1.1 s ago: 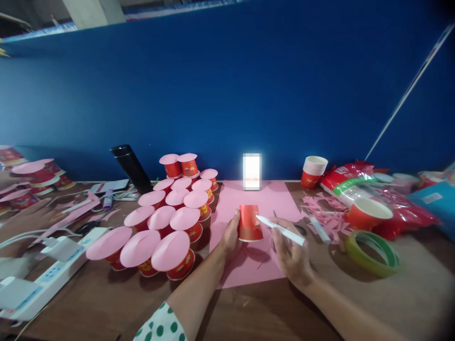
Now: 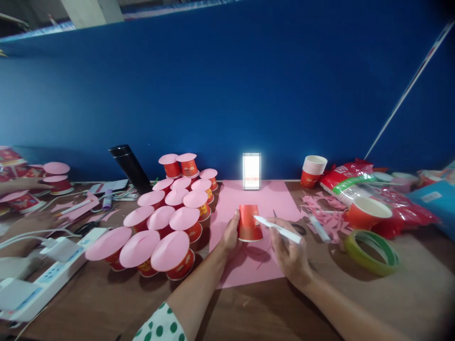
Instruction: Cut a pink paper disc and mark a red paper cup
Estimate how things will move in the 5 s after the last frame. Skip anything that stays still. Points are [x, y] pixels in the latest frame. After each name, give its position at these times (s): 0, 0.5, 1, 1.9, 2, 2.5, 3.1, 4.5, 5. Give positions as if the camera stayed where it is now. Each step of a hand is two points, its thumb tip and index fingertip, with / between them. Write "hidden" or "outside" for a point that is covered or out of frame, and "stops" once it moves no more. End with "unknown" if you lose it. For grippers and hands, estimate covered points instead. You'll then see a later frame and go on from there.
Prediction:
red paper cup: [250, 223] [249, 222] [249, 223] [250, 223] [250, 223] [249, 223] [247, 219] [249, 211] [252, 213]
left hand: [241, 208]/[257, 215] [240, 208]/[256, 214] [240, 208]/[254, 214] [241, 208]/[257, 216] [241, 208]/[257, 216] [241, 208]/[256, 215] [236, 207]/[251, 210] [243, 214]/[248, 212] [246, 217]/[248, 211]
right hand: [273, 228]/[266, 222] [275, 226]/[269, 222] [276, 226]/[270, 220] [274, 226]/[268, 220] [275, 226]/[268, 221] [274, 227]/[268, 225] [275, 228]/[271, 215] [268, 228]/[267, 218] [270, 227]/[266, 220]

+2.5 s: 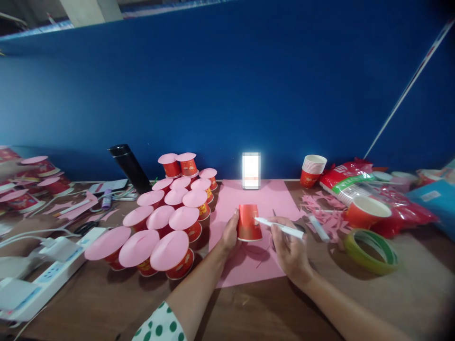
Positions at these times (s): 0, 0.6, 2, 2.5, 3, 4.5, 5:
red paper cup: [249, 223] [246, 219] [249, 210] stops
left hand: [241, 207]/[256, 214] [236, 207]/[251, 209] [242, 213]/[247, 211] [246, 216]/[247, 211] [246, 217]/[248, 213] [245, 214]/[246, 217] [246, 215]/[247, 218]
right hand: [273, 226]/[267, 224] [274, 227]/[270, 214] [267, 227]/[266, 218] [269, 227]/[266, 220] [270, 227]/[267, 218] stops

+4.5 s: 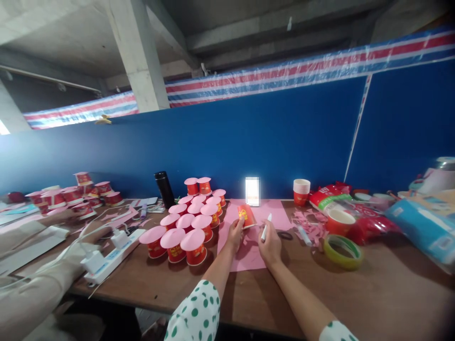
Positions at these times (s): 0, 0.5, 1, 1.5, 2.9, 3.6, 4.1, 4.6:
red paper cup: [247, 217] [247, 216] [246, 216] [247, 217] [237, 214] [238, 215] [240, 215] [242, 215]
left hand: [244, 217]/[245, 221] [245, 218]/[247, 222] [245, 218]/[247, 222] [245, 218]/[246, 221] [229, 216]/[241, 218] [229, 215]/[240, 216] [232, 216]/[241, 217] [233, 217]/[242, 217]

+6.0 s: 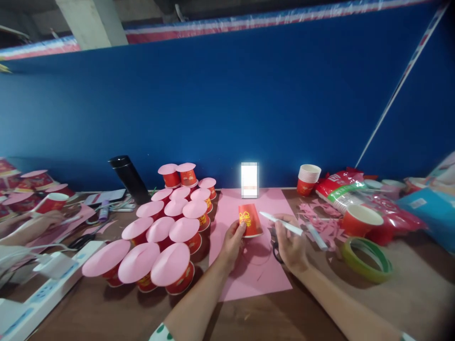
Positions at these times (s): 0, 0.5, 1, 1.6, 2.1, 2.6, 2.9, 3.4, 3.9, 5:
right hand: [279, 219]/[274, 219] [274, 225]/[269, 223] [274, 225]/[268, 219] [273, 225]/[268, 220] [273, 226]/[267, 221] [272, 227]/[266, 222] [274, 225]/[268, 221] [271, 227]/[265, 223] [271, 227]/[265, 222] [271, 228]/[266, 227]

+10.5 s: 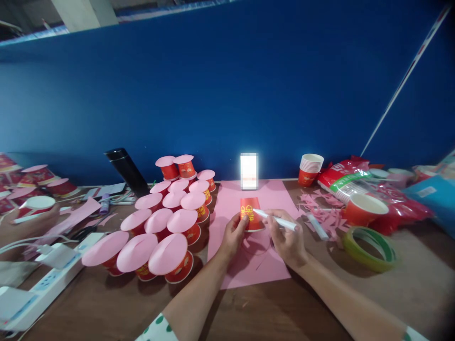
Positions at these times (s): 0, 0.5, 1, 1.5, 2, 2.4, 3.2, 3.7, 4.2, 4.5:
red paper cup: [252, 214] [252, 214] [252, 214] [250, 213] [247, 212] [243, 211] [250, 213] [247, 215] [250, 212] [249, 210]
left hand: [248, 216]/[253, 212] [248, 216]/[252, 212] [247, 216]/[252, 212] [246, 215]/[251, 211] [240, 214]/[245, 211] [234, 212]/[247, 208] [242, 217]/[248, 212] [241, 215]/[248, 213] [240, 213]/[252, 211] [237, 211]/[251, 210]
right hand: [271, 218]/[265, 217] [269, 219]/[264, 216] [270, 218]/[264, 217] [273, 215]/[267, 218] [271, 214]/[268, 205] [264, 219]/[262, 205] [270, 231]/[266, 219] stops

